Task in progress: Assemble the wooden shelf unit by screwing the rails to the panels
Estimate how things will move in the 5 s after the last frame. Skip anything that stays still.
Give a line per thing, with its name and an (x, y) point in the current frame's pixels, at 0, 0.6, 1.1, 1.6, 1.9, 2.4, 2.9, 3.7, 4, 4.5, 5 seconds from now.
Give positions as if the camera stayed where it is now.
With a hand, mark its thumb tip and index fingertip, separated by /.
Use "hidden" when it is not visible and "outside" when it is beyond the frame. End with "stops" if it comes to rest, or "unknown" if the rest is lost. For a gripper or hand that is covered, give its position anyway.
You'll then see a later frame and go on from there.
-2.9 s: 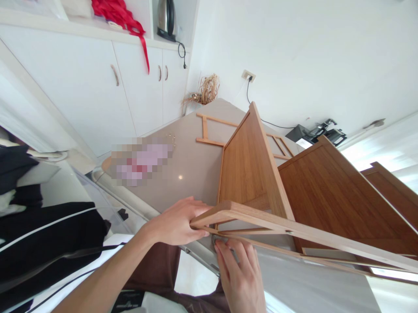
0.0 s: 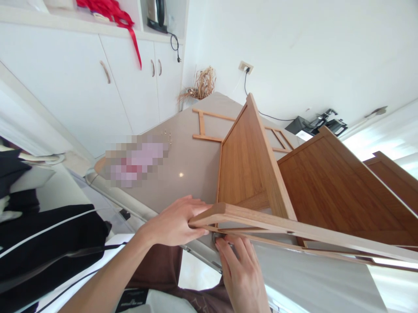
right hand: (224, 247)/(217, 245) (230, 250)/(217, 242) (227, 250)/(216, 239) (224, 249)/(217, 240) (224, 248)/(217, 243) (233, 253)/(217, 243) (226, 251)/(216, 240) (225, 246)/(218, 243) (225, 248)/(218, 245) (225, 251)/(216, 243) (221, 249)/(213, 240)

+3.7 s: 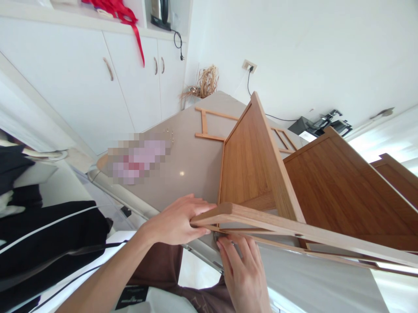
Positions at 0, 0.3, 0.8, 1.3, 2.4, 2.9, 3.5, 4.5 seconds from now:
right hand: (226, 246)/(219, 243) (227, 248)/(219, 245) (226, 251)/(218, 242) (222, 249)/(215, 240) (223, 254)/(215, 240) (222, 256)/(213, 241) (225, 256)/(214, 241) (227, 248)/(219, 241)

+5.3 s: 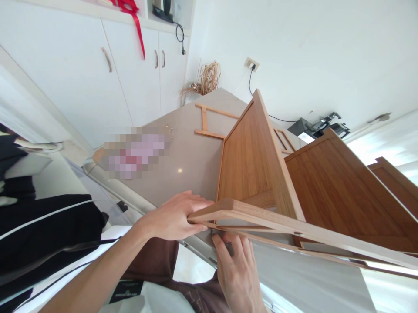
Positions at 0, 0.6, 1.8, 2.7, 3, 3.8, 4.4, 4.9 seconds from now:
right hand: (226, 246)/(215, 237) (223, 249)/(214, 237) (224, 246)/(215, 243) (218, 245)/(212, 236) (220, 243)/(215, 239) (222, 247)/(214, 240) (222, 246)/(214, 240) (220, 244)/(214, 236)

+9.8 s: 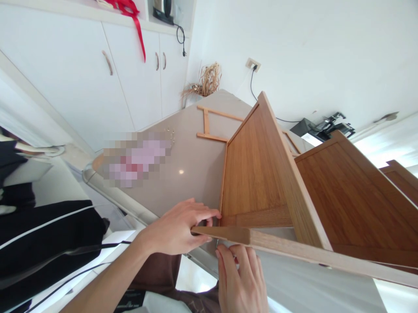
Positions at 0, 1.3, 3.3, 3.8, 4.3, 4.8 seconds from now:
right hand: (228, 258)/(219, 248) (230, 258)/(221, 252) (231, 266)/(219, 248) (230, 261)/(221, 249) (227, 258)/(219, 250) (231, 266)/(218, 249)

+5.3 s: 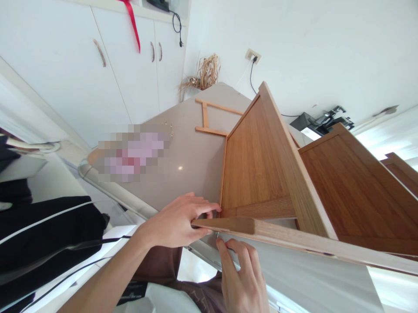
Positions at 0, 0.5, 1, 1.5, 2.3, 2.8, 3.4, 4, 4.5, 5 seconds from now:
left hand: (211, 230)/(221, 218) (210, 229)/(221, 217) (210, 228)/(218, 209) (210, 230)/(217, 208) (208, 226)/(222, 212) (210, 225)/(221, 214) (209, 227)/(223, 215) (210, 226)/(219, 217) (206, 228)/(217, 219) (208, 229)/(219, 216)
right hand: (231, 261)/(218, 242) (232, 255)/(220, 239) (227, 250)/(221, 243) (232, 254)/(221, 242) (223, 256)/(216, 243) unknown

